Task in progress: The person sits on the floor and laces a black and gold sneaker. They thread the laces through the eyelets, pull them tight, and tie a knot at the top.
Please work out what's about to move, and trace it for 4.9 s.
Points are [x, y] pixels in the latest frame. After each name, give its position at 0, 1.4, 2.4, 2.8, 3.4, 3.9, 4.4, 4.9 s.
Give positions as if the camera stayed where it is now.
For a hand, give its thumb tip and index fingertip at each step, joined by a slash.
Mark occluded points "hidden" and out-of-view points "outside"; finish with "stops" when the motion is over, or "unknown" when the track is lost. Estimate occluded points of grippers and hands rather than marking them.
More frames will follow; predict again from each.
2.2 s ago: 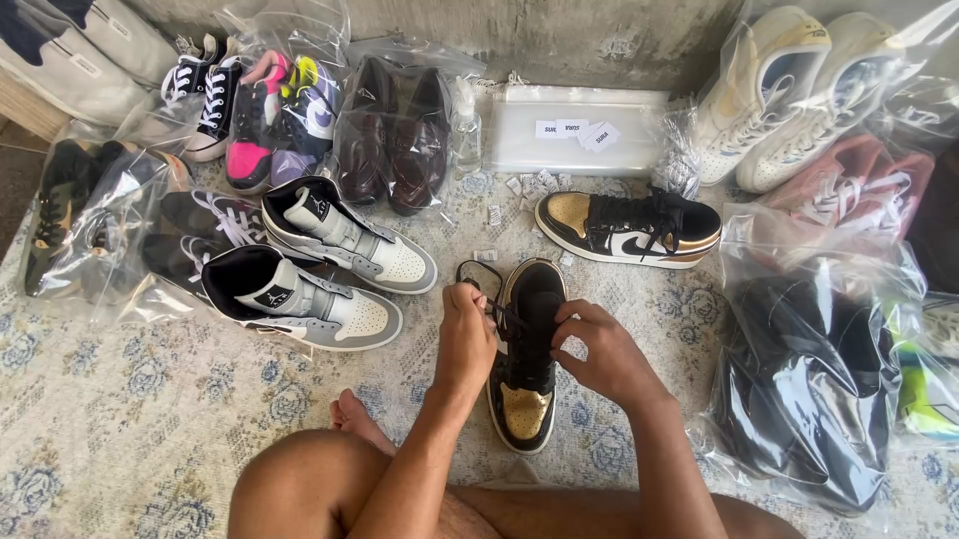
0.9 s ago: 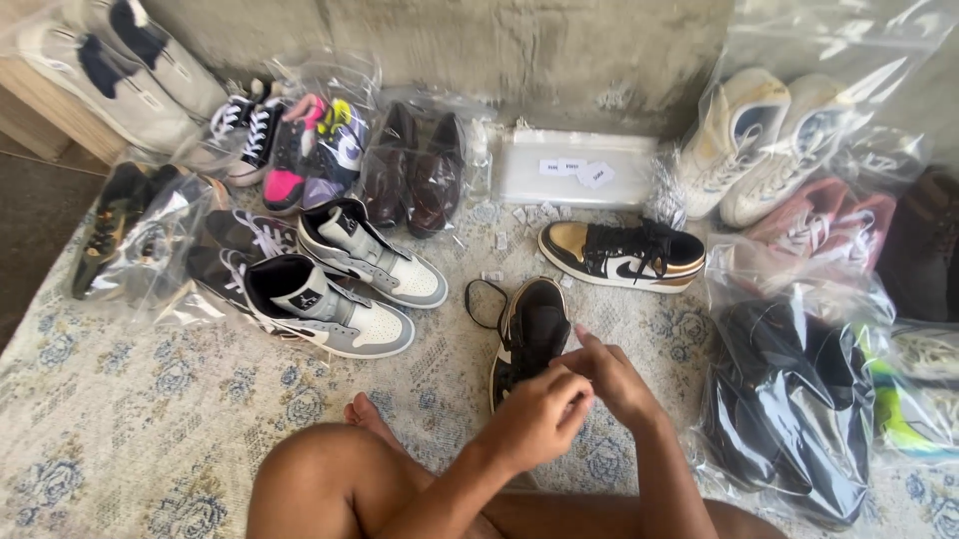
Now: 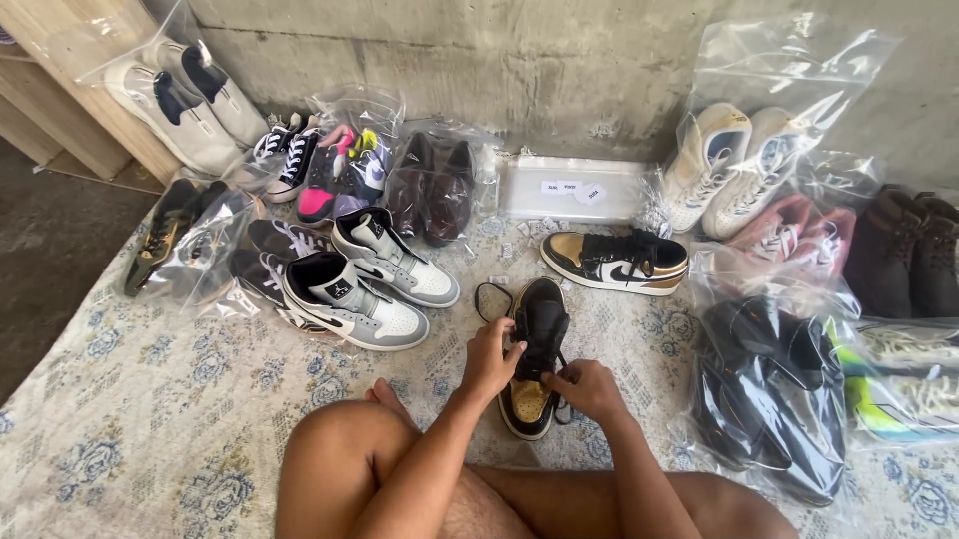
black shoelace: [539, 359] [543, 355] [528, 334] [504, 363] [532, 348] [530, 334] [530, 332] [521, 333]
left hand: [523, 342]/[512, 326] [533, 340]/[534, 343] [504, 325]/[511, 326] [478, 339]/[487, 355] [503, 327]/[517, 298] [523, 313]/[531, 290] [532, 302]/[532, 286] [527, 316]/[531, 307]
right hand: [546, 380]/[562, 384] [566, 331]/[556, 345] [579, 331]/[564, 348] [562, 333]/[545, 360] [562, 340]/[551, 314] [566, 315]/[566, 297] [543, 311]/[547, 292] [535, 327]/[536, 315]

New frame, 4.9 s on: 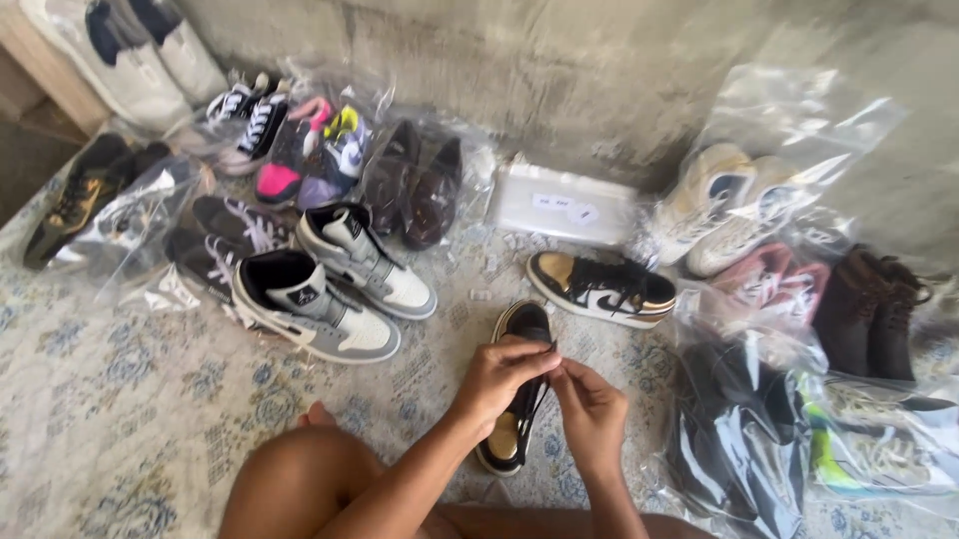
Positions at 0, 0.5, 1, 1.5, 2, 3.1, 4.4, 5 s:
black shoelace: [541, 380] [526, 349] [531, 386] [514, 372] [521, 397] [548, 424] [555, 419] [564, 424]
left hand: [554, 366]/[556, 354] [510, 297]/[519, 290] [517, 380]/[516, 370] [498, 373]/[496, 354] [525, 406]/[525, 392] [549, 436]/[552, 422] [577, 452]/[585, 432] [616, 479]/[627, 448]
right hand: [556, 374]/[555, 360] [525, 385]/[514, 395] [509, 403]/[505, 395] [518, 401]/[517, 387] [516, 373]/[519, 360] [513, 377]/[513, 371] [526, 437]/[521, 450] [556, 427]/[528, 417]

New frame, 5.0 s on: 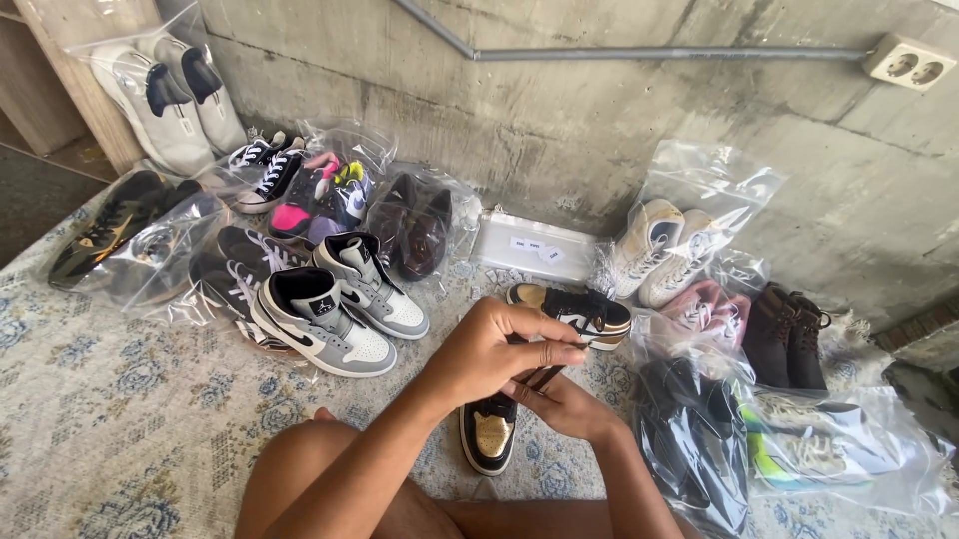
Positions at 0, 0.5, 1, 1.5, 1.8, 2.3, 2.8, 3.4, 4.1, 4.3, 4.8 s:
black shoelace: [538, 374] [541, 367] [572, 376] [583, 377] [561, 378] [523, 429] [487, 415] [448, 381] stops
left hand: [574, 359]/[580, 343] [588, 360]/[593, 346] [548, 420]/[582, 360] [570, 398]/[579, 394] [534, 412]/[541, 411] [512, 441]/[503, 454] [473, 429]/[466, 440] [494, 402]/[468, 370] [509, 398]/[478, 351] [518, 390]/[482, 352] [499, 362]/[479, 357]
right hand: [531, 393]/[508, 389] [537, 366]/[518, 387] [588, 343]/[563, 379] [619, 296]/[630, 347] [633, 279]/[636, 330] [514, 388]/[532, 418] [478, 394]/[475, 409] [519, 337]/[511, 326] [515, 340]/[511, 339] [517, 341]/[515, 340] [524, 338]/[531, 337]

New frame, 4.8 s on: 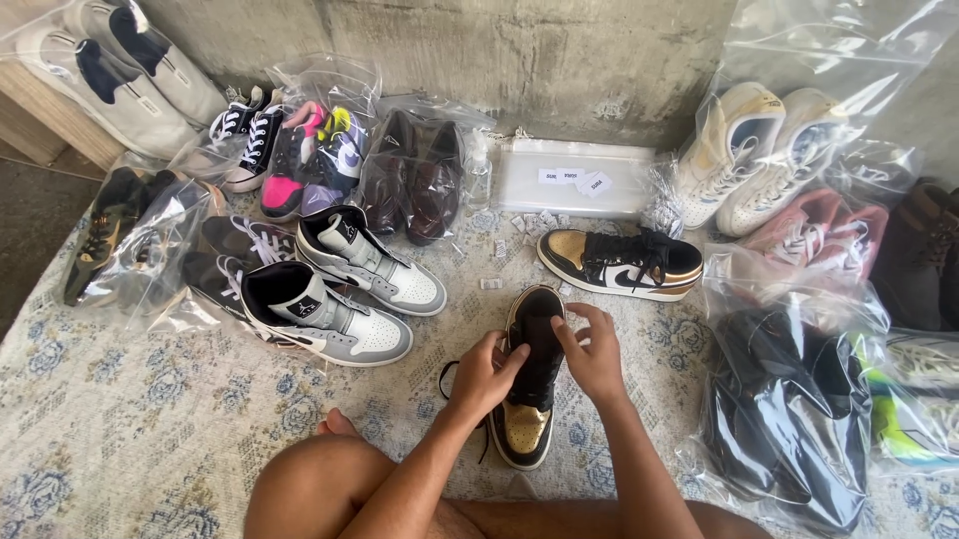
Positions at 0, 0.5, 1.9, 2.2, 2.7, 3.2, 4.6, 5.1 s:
black and gold sneaker: [529, 376] [525, 376] [551, 329] [516, 331] [481, 301] [527, 315] [556, 366] [535, 352]
black shoelace: [465, 397] [465, 397] [549, 385] [470, 421] [488, 301] [459, 446] hidden [550, 388]
left hand: [527, 349]/[506, 337] [504, 339]/[500, 331] [534, 378]/[536, 327] [508, 333]/[506, 328] [438, 313]/[474, 291] [529, 400]/[456, 289] [532, 397]/[554, 394] [497, 378]/[465, 282]
right hand: [556, 318]/[569, 309] [548, 346]/[561, 322] [605, 312]/[614, 273] [505, 343]/[514, 282] [450, 406]/[441, 343] [492, 366]/[507, 308] [598, 400]/[552, 361] [671, 327]/[557, 300]

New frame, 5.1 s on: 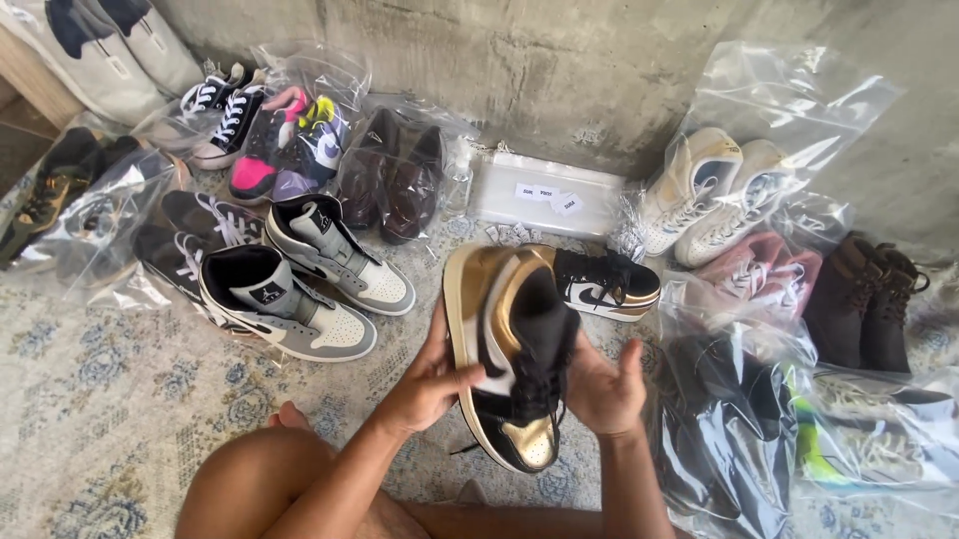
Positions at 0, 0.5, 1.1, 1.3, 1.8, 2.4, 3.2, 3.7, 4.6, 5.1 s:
black and gold sneaker: [512, 356] [459, 345] [461, 345] [470, 341] [467, 335] [451, 328] [477, 350] [502, 359] [496, 383] [495, 384]
black shoelace: [533, 389] [446, 356] [430, 363] [443, 360] [429, 344] [404, 355] [409, 382] [448, 406] [452, 416] [452, 416]
left hand: [484, 376]/[458, 282] [409, 307]/[464, 293] [451, 331]/[456, 278] [472, 341]/[436, 274] [452, 325]/[422, 286] [458, 322]/[416, 282] [476, 352]/[454, 272] [489, 354]/[481, 296] [486, 342]/[514, 316] [488, 337]/[497, 330]
right hand: [647, 339]/[543, 307] [478, 400]/[477, 315] [482, 415]/[499, 319] [500, 382]/[500, 315] [506, 353]/[510, 346] [467, 398]/[481, 414] [509, 368]/[528, 305] [550, 358]/[558, 306] [527, 353]/[524, 350] [538, 341]/[524, 339]

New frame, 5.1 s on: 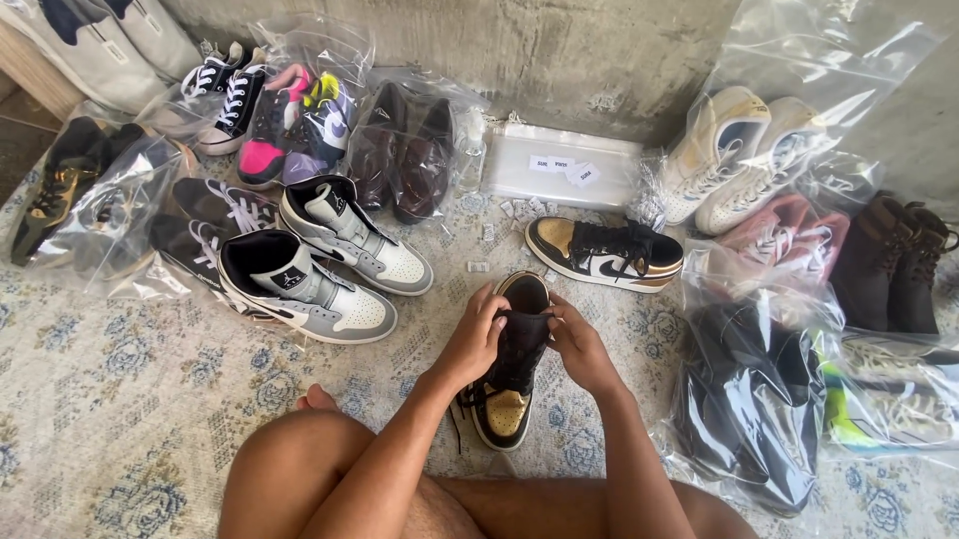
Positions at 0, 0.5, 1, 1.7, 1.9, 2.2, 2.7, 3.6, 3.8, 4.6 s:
black shoelace: [474, 395] [474, 395] [512, 366] [594, 488] [619, 522] hidden [536, 450] [453, 531] [505, 480] [581, 343]
left hand: [501, 314]/[509, 307] [513, 358]/[488, 341] [514, 374]/[506, 377] [524, 379]/[525, 394] [541, 428]/[536, 446] [509, 383]/[495, 381] [526, 360]/[481, 316] [538, 406]/[533, 382] [539, 406]/[535, 405] [477, 410]/[482, 396]
right hand: [551, 316]/[537, 315] [528, 332]/[547, 350] [521, 353]/[520, 371] [538, 332]/[527, 332] [545, 325]/[530, 335] [561, 316]/[543, 344] [544, 379]/[547, 412] [595, 340]/[600, 375] [634, 320]/[634, 355] [749, 314]/[738, 337]

